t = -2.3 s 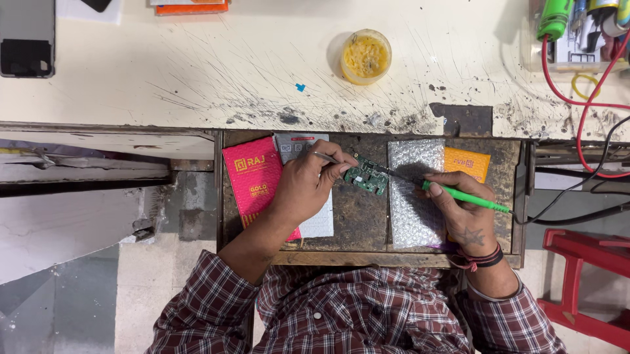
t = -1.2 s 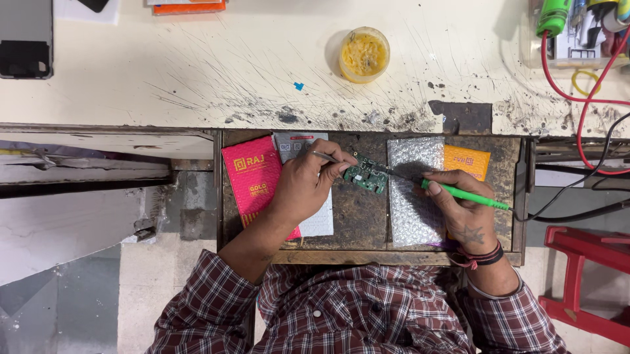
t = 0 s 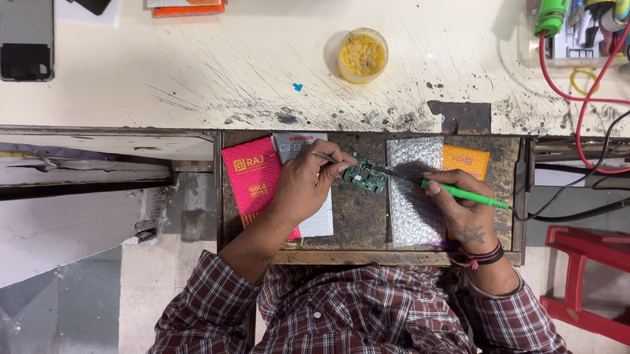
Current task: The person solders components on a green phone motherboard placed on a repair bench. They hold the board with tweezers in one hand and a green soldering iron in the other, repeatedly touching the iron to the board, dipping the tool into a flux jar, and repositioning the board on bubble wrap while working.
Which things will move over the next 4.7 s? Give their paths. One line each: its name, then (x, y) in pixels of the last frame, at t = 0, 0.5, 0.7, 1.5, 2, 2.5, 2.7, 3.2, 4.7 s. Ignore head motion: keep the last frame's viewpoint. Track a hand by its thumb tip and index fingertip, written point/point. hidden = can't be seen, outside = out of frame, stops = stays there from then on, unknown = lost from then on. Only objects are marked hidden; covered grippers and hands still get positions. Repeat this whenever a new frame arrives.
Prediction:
green soldering iron: (450, 190) (450, 190) (450, 189) (452, 189) (452, 191) (452, 190) (452, 190) (452, 191) (444, 160)
metal tweezers: (334, 160) (334, 160) (334, 161) (334, 160) (333, 161) (334, 161) (334, 161) (333, 161) (338, 139)
left hand: (344, 163)/(335, 154) (344, 163)/(335, 154) (344, 162)/(334, 154) (343, 163)/(335, 154) (343, 163)/(334, 154) (344, 162)/(334, 154) (343, 162)/(335, 153) (343, 163)/(334, 155) (347, 144)/(340, 139)
right hand: (431, 185)/(429, 178) (431, 185)/(429, 178) (431, 185)/(428, 178) (433, 184)/(429, 177) (433, 185)/(431, 179) (433, 185)/(430, 180) (435, 184)/(431, 178) (434, 184)/(430, 180) (429, 150)/(425, 146)

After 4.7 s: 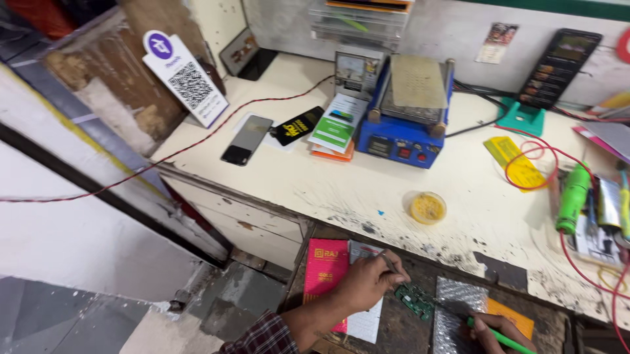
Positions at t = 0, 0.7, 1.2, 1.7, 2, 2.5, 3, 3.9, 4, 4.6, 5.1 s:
green soldering iron: (491, 332) (490, 329) (491, 329) (489, 337) (486, 339) (488, 344) stops
right hand: (476, 317)/(473, 312) (471, 305)/(468, 303) (473, 308)/(470, 305) (473, 325)/(468, 320) (471, 329)/(466, 326) stops

